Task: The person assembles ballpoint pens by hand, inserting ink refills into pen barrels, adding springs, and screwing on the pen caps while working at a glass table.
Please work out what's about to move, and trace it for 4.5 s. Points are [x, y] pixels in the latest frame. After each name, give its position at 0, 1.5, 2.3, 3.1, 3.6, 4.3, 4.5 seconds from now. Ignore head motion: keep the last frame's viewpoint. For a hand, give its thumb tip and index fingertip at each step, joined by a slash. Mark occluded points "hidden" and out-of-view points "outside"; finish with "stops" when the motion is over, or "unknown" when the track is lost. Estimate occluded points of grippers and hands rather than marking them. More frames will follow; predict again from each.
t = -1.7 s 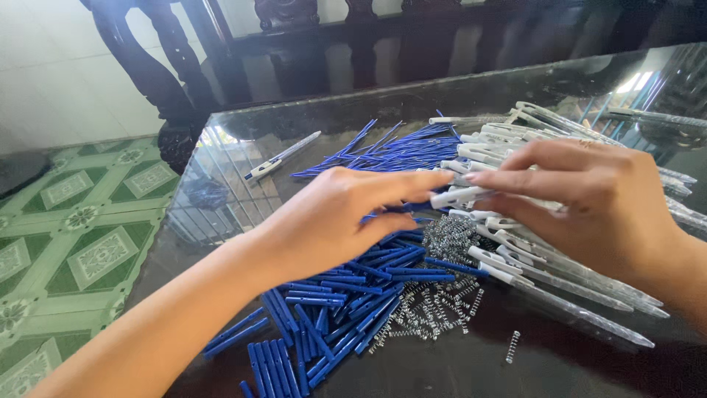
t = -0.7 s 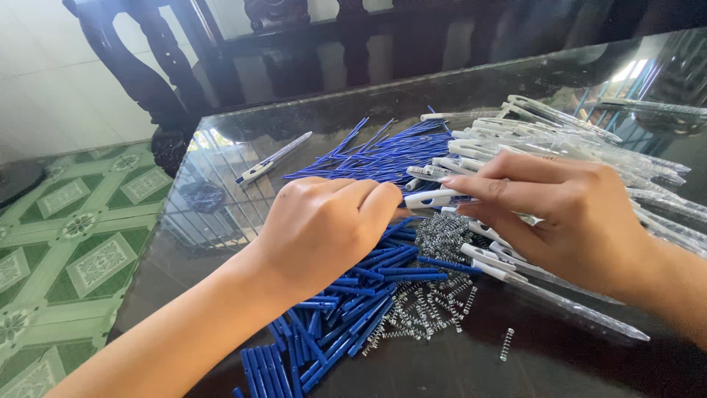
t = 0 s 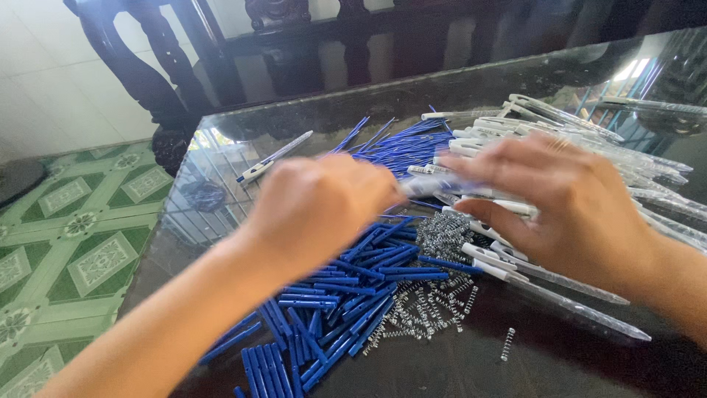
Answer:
clear pen with white clip: [473, 182] [247, 158] stops
clear pen with white clip: hidden [526, 285] [510, 235] [492, 236] [495, 184] [509, 212] [501, 214]
small metal spring: [508, 344] [505, 343] [458, 267] hidden hidden hidden hidden
left hand: [401, 195]/[373, 200] [426, 237]/[422, 228] [432, 264]/[433, 262] [439, 237]/[412, 242] [352, 187]/[352, 174] [332, 148]/[334, 166] [410, 197]/[398, 214]
right hand: [461, 212]/[442, 156] [510, 358]/[499, 334] [461, 262]/[462, 271] [451, 259]/[444, 253] [484, 184]/[444, 167] [461, 218]/[462, 190] [462, 204]/[450, 200]

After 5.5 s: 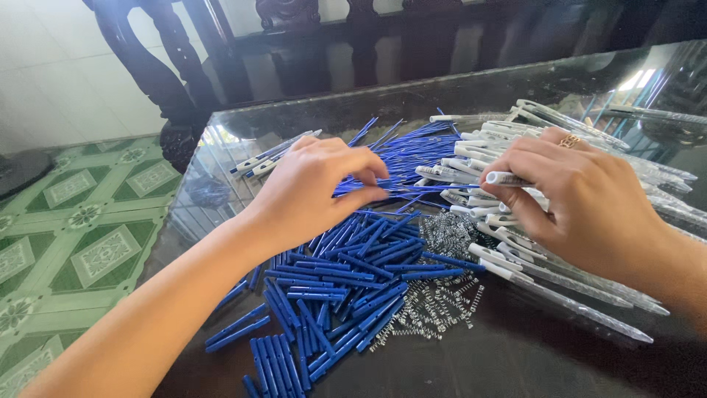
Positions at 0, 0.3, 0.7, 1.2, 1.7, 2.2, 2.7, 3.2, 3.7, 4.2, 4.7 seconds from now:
clear pen with white clip: [524, 180] [523, 184] [519, 190] [521, 202] [540, 177] [533, 176] [533, 176] [525, 176] [528, 176] [500, 196] [517, 177]
thin blue ink refill: [403, 189] [419, 192] [416, 192] [425, 204] [435, 195] [433, 187] [430, 186] [427, 183] [429, 184] hidden hidden
left hand: [384, 197]/[384, 179] [392, 198]/[405, 193] [394, 202]/[402, 191] [412, 212]/[420, 204] [407, 199]/[411, 207] [396, 186]/[397, 197] [396, 187]/[398, 193] [389, 180]/[391, 189] [390, 182]/[390, 189] [422, 212]/[435, 197] [416, 205]/[447, 158]
right hand: [495, 187]/[496, 186] [500, 191]/[491, 187] [490, 190]/[485, 195] [485, 200]/[474, 200] [498, 198]/[500, 191] [494, 195]/[490, 182] [496, 192]/[483, 170] [495, 194]/[478, 153] [496, 190]/[478, 160] [497, 201]/[466, 164] [482, 193]/[493, 156]

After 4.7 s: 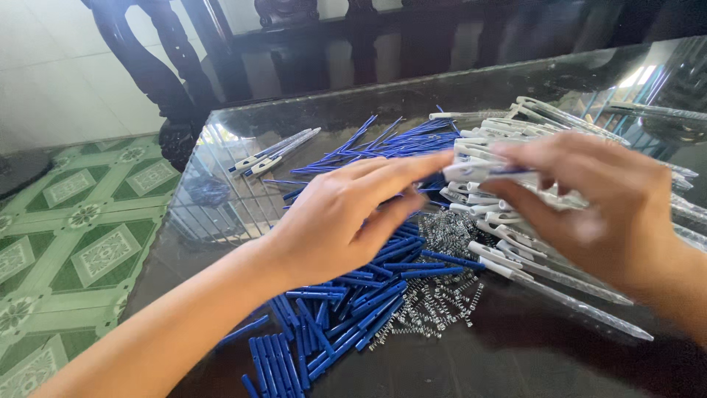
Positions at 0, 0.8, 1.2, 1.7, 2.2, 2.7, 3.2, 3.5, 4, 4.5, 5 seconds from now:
clear pen with white clip: [519, 174] hidden [471, 176] [259, 142] stops
small metal spring: hidden hidden hidden hidden hidden hidden hidden [432, 207] [425, 180] hidden hidden
left hand: [417, 203]/[448, 155] [438, 204]/[380, 221] [405, 199]/[405, 184] [234, 154]/[209, 178] [357, 165]/[351, 183] [431, 229]/[429, 234] [442, 239]/[432, 217] [433, 214]/[431, 210] [424, 186]/[412, 181] [365, 164]/[354, 156] [342, 179]/[334, 179]
right hand: [483, 190]/[494, 153] [472, 213]/[476, 188] [474, 206]/[472, 152] [503, 169]/[508, 150] [512, 166]/[522, 161] [511, 169]/[502, 157] [506, 185]/[483, 181] [507, 180]/[492, 183] [495, 185]/[484, 202] [509, 171]/[476, 166] [512, 173]/[479, 163]

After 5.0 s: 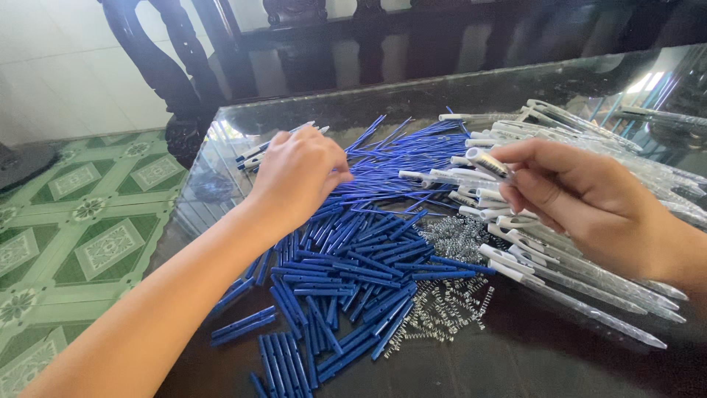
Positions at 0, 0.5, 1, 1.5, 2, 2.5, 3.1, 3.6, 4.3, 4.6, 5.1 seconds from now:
clear pen with white clip: [510, 177] [527, 227] [539, 195] [546, 174] [544, 174] [551, 168] [546, 199] [574, 164] [552, 174] [513, 201] [518, 189]
thin blue ink refill: hidden hidden [512, 206] [519, 176] [523, 174] [533, 173] [526, 185] [454, 172] [454, 181] hidden hidden
blue plastic pen plunger: hidden hidden hidden hidden [377, 220] [436, 229] [434, 226] [388, 186] [389, 192] [408, 209] hidden
left hand: [350, 179]/[341, 179] [526, 265]/[511, 257] [453, 186]/[438, 159] [400, 237]/[382, 228] [391, 237]/[379, 226] [450, 238]/[462, 227] [455, 232]/[490, 194] [398, 193]/[416, 182] [391, 194]/[414, 185] [443, 225]/[436, 199] [391, 207]/[434, 180]
right hand: [525, 178]/[490, 166] [492, 269]/[484, 251] [517, 230]/[496, 214] [516, 196]/[505, 199] [520, 200]/[507, 193] [525, 193]/[511, 186] [497, 211]/[492, 203] [543, 177]/[508, 164] [514, 192]/[487, 165] [477, 222]/[467, 185] [487, 197]/[483, 174]

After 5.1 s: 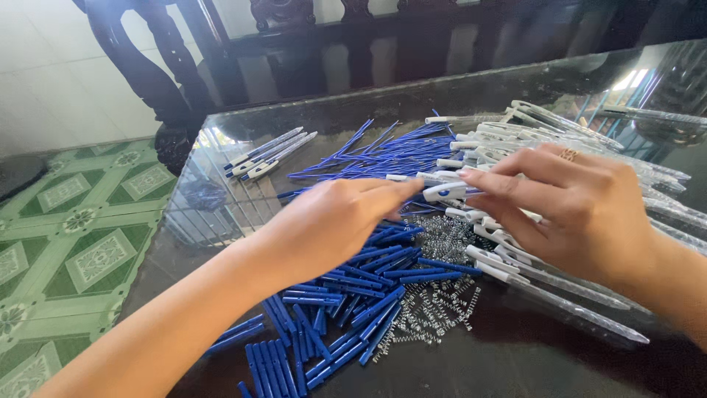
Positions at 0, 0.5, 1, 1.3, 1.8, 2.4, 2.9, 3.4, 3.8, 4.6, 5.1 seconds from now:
clear pen with white clip: [497, 191] [494, 192] [265, 138] [257, 137] [251, 135] [240, 136] [253, 143] [259, 148] stops
clear pen with white clip: hidden hidden hidden hidden hidden [529, 102] [503, 192] [482, 220] [490, 208] [482, 226] [499, 197]
left hand: [377, 211]/[419, 183] [413, 195]/[394, 210] [227, 158]/[228, 161] [222, 144]/[215, 168] [241, 148]/[213, 156] [248, 145]/[216, 128] [251, 151]/[250, 154] [248, 141]/[248, 139] [359, 165]/[361, 168] [428, 237]/[438, 215] [445, 245]/[442, 209]
right hand: [470, 199]/[465, 176] [470, 211]/[461, 173] [529, 157]/[533, 127] [530, 145]/[533, 135] [541, 131]/[540, 131] [550, 112]/[527, 93] [470, 213]/[465, 195] [466, 233]/[475, 232] [469, 225]/[468, 212] [468, 228]/[456, 222] [497, 207]/[474, 197]

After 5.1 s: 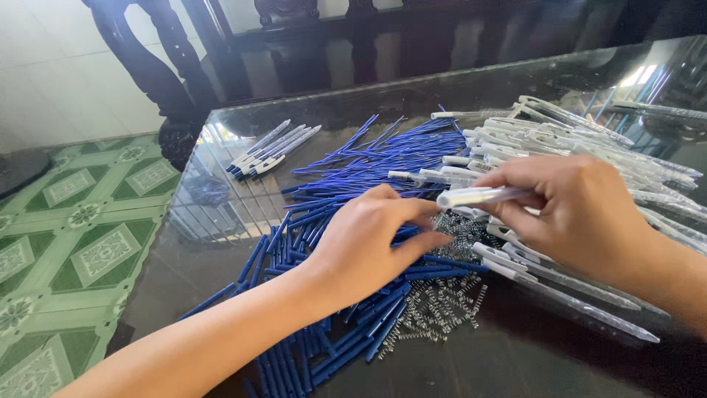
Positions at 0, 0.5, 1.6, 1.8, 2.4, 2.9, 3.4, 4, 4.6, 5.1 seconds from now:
clear pen with white clip: [503, 195] [490, 200] [500, 174] [500, 184] [490, 188] [489, 191] [494, 204] [509, 183] [518, 191] [519, 184]
left hand: [446, 243]/[444, 206] [417, 203]/[428, 203] [359, 187]/[359, 181] [354, 193]/[348, 188] [350, 189]/[333, 187] [346, 191]/[334, 188] [393, 181]/[397, 197] [329, 212]/[319, 207] [383, 185]/[377, 180] [388, 184]/[383, 182]
right hand: [500, 204]/[477, 194] [466, 222]/[459, 197] [507, 174]/[479, 185] [500, 186]/[476, 191] [489, 196]/[469, 202] [487, 198]/[462, 200] [461, 228]/[444, 187] [491, 198]/[477, 182] [491, 205]/[475, 190] [499, 196]/[483, 190]

